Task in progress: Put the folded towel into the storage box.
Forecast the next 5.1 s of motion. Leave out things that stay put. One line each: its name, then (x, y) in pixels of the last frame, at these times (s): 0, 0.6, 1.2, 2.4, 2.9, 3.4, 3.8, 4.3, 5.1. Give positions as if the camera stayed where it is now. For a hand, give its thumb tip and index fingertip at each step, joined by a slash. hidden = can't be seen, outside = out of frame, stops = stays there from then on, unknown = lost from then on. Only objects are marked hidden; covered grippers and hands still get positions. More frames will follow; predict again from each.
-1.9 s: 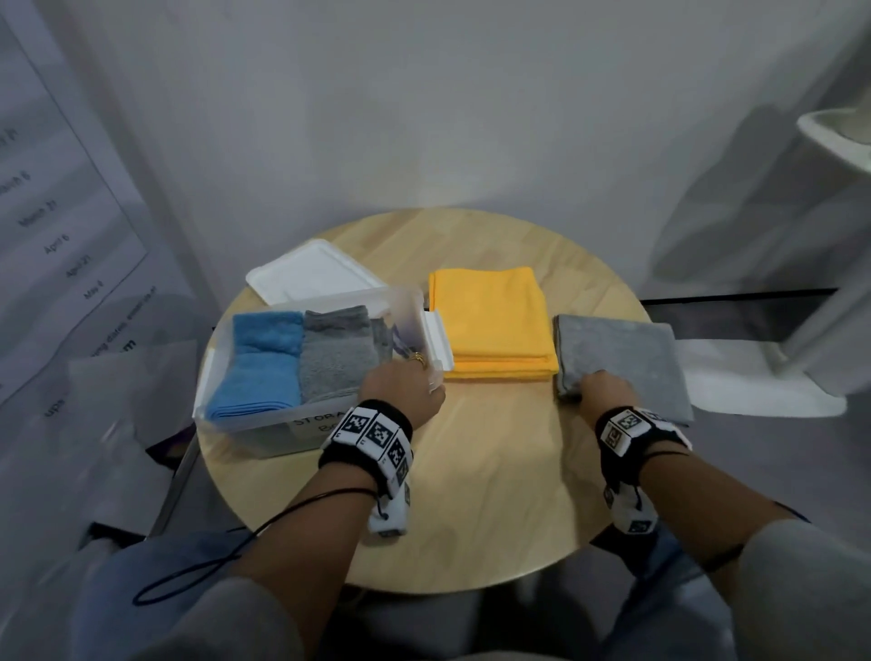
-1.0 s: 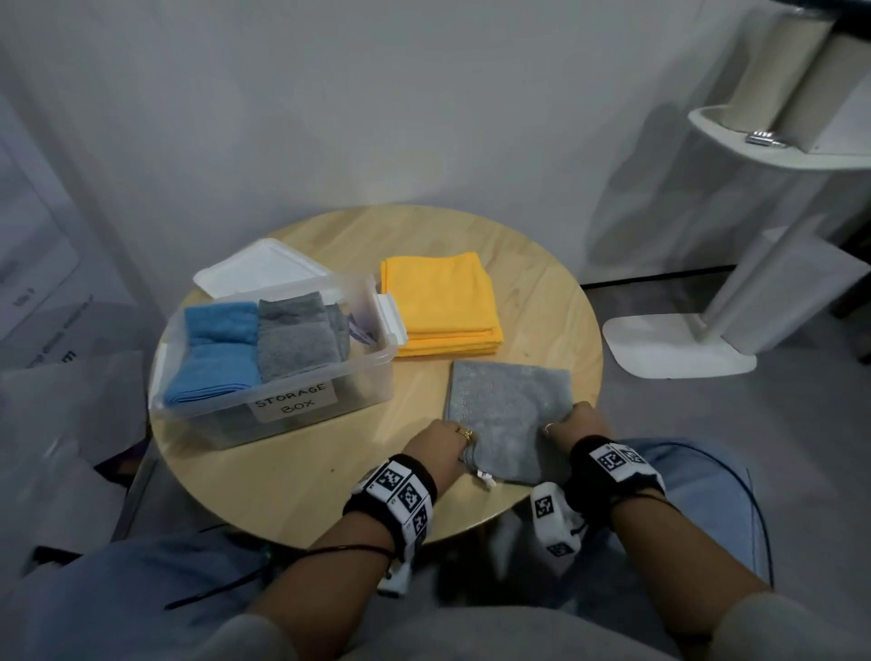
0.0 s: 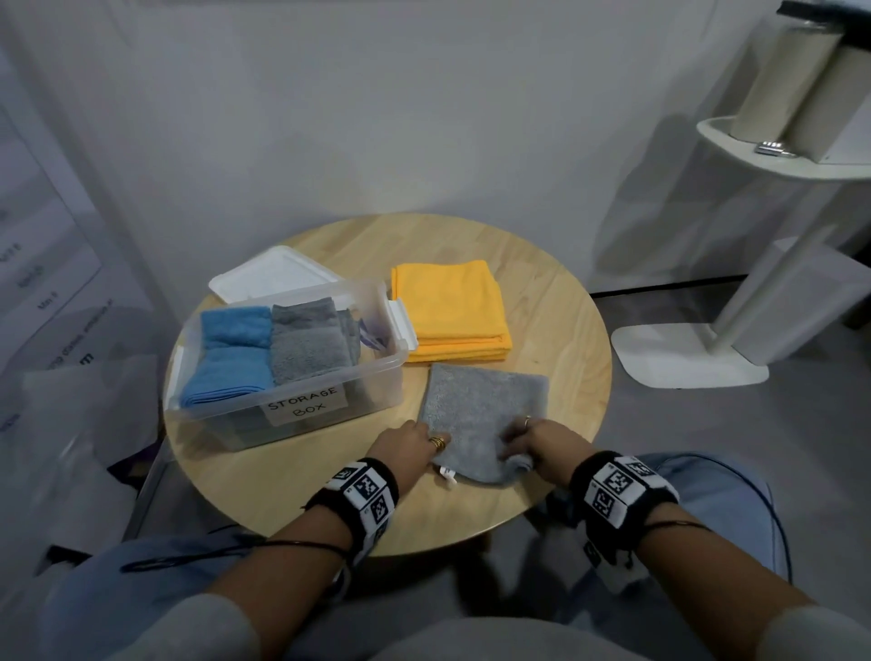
gray folded towel: (483, 418) (498, 418) (487, 432) (481, 416) (294, 308) (292, 319) (299, 331) (305, 322) (301, 356)
left hand: (427, 453)/(444, 427) (464, 432)/(462, 415) (443, 403)/(433, 445) (460, 416)/(440, 410) (272, 270)/(283, 259) (264, 329)/(266, 335) (295, 360)/(283, 310) (291, 364)/(298, 296) (283, 401)/(288, 333)
right hand: (512, 460)/(495, 449) (546, 404)/(548, 415) (533, 395)/(539, 406) (499, 426)/(491, 406) (319, 289)/(285, 254) (287, 351)/(262, 328) (304, 332)/(320, 329) (316, 340)/(331, 303) (324, 374)/(291, 310)

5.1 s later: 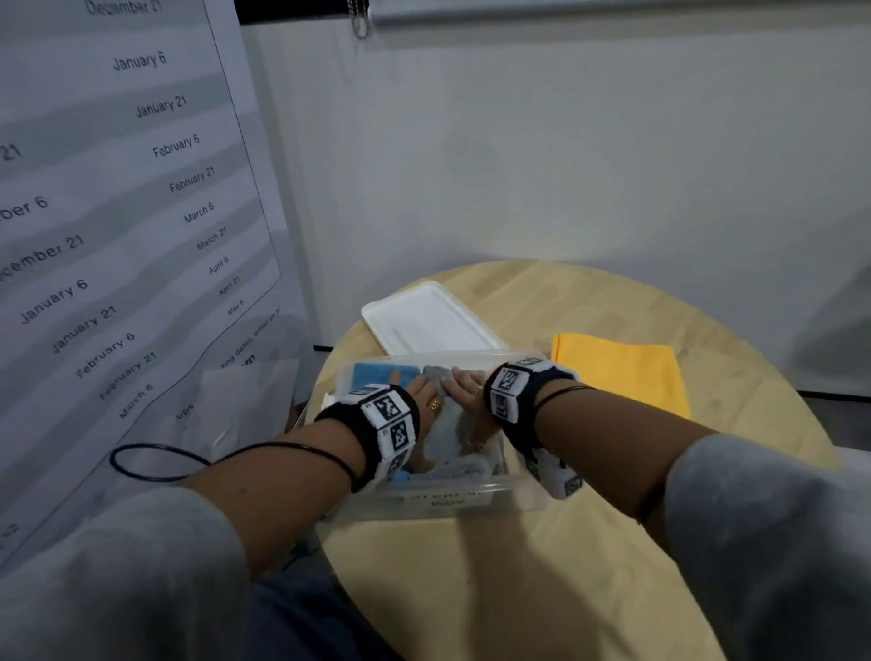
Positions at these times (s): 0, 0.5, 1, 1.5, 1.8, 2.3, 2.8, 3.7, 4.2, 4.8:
gray folded towel: (448, 425) (450, 426) (461, 428) (472, 431) (459, 395) stops
yellow folded towel: (622, 373) (622, 373) (622, 373) (622, 373) (622, 373) (622, 373) (619, 396) (660, 606) (583, 576) (582, 564)
right hand: (467, 449)/(443, 366) (464, 428)/(453, 393) unknown

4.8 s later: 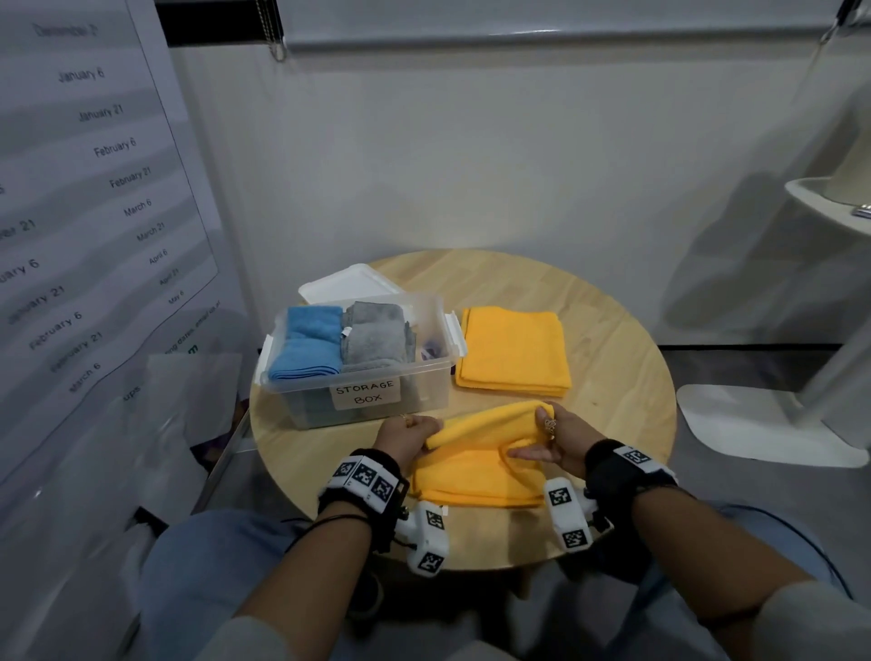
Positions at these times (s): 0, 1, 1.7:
left hand: (443, 423)/(438, 428) (449, 477)/(455, 440) (439, 491)/(415, 442)
right hand: (532, 411)/(531, 401) (531, 459)/(521, 436) (522, 494)/(525, 434)

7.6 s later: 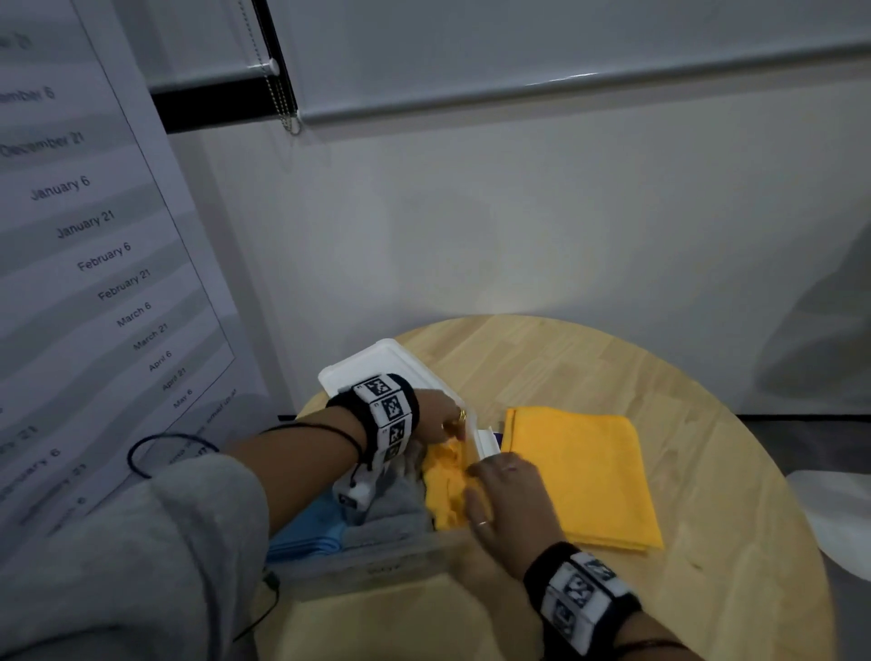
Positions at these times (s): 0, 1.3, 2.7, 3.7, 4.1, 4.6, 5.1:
yellow folded towel: (581, 473) (579, 632) (561, 657) (441, 472) (439, 460) (449, 464) (454, 466)
left hand: (447, 431)/(461, 430) outside (544, 635)/(520, 588) (434, 412)/(426, 400) (428, 460)/(442, 414) (460, 480)/(437, 453) (446, 498)/(458, 442)
right hand: (469, 494)/(473, 493) outside/(633, 659) (564, 627)/(553, 594) (472, 473)/(448, 448) (452, 475)/(457, 461) (435, 553)/(468, 555) (428, 546)/(456, 525)

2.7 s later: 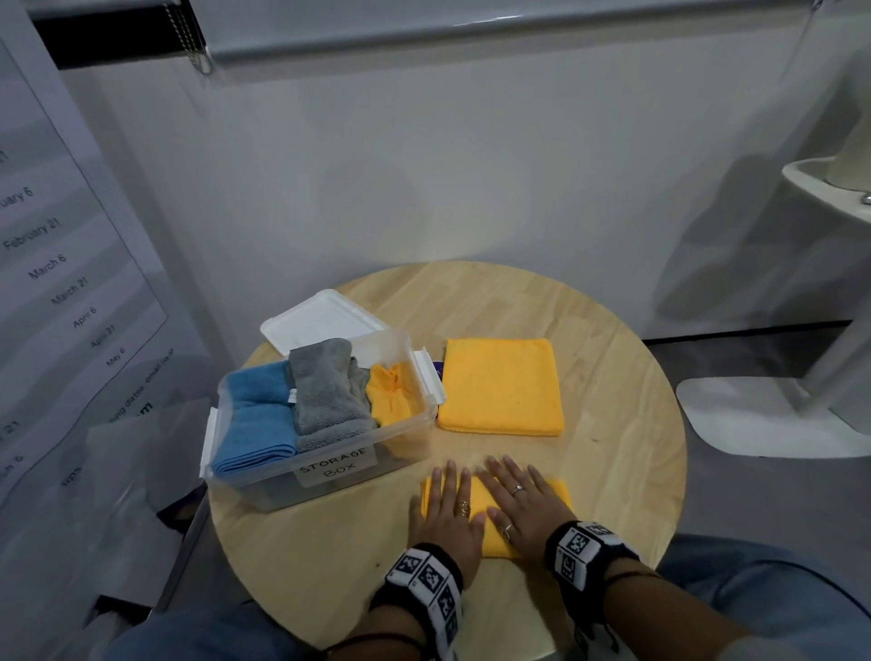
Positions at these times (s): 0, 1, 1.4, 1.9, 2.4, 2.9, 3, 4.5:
yellow folded towel: (490, 514) (381, 378) (380, 375) (388, 375) (395, 380) (394, 387) (395, 384) (387, 385)
yellow folded towel: (501, 386) (501, 386) (501, 386) (501, 386) (501, 386) (501, 386) (501, 386) (507, 456)
left hand: (476, 502)/(458, 476) (373, 334)/(364, 323) (372, 380)/(382, 342) (401, 393)/(380, 376) (390, 411)/(399, 367) (344, 427)/(405, 372) (343, 426)/(408, 374) (476, 501)/(479, 473)
right hand: (492, 494)/(485, 476) (408, 376)/(386, 359) (393, 385)/(398, 377) (380, 441)/(410, 446) (375, 444)/(400, 428) (379, 448)/(398, 418) (376, 440)/(390, 407) (533, 517)/(529, 483)

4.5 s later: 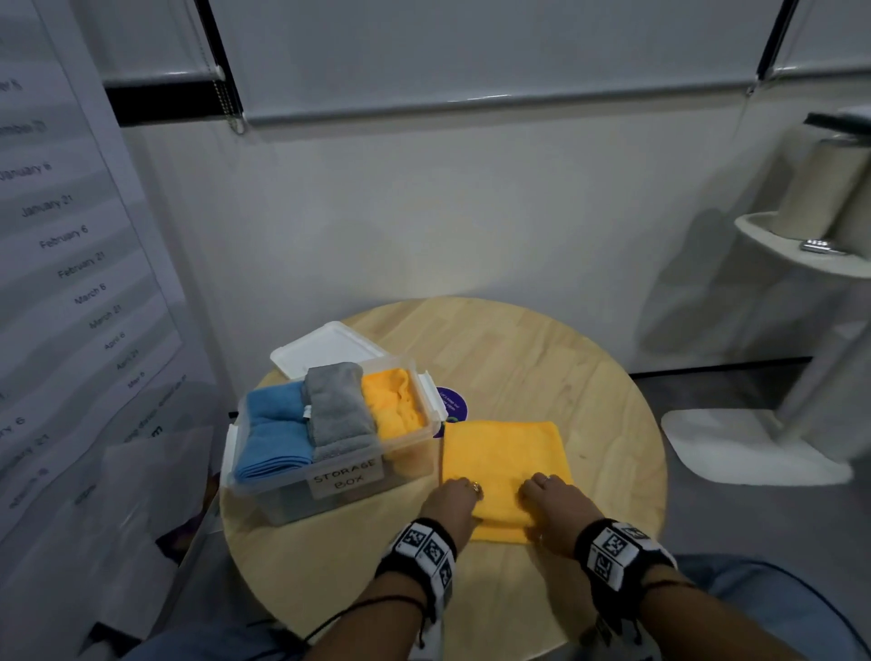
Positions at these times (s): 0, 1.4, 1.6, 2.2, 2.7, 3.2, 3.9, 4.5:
yellow folded towel: (505, 470) (508, 485) (506, 482) (498, 418) (393, 385) (389, 401) (397, 405) (399, 403)
yellow folded towel: (502, 533) (512, 488) stops
left hand: (477, 511)/(479, 486) (499, 505)/(499, 498) (498, 485)/(476, 449) (460, 424)/(444, 406) (384, 362)/(364, 327) (390, 387)/(382, 367) (396, 432)/(401, 381) (399, 396)/(402, 358)
right hand: (530, 525)/(526, 495) (512, 476)/(507, 473) (516, 490)/(513, 453) (493, 421)/(504, 410) (403, 384)/(410, 352) (383, 390)/(396, 404) (385, 457)/(417, 445) (428, 451)/(421, 415)

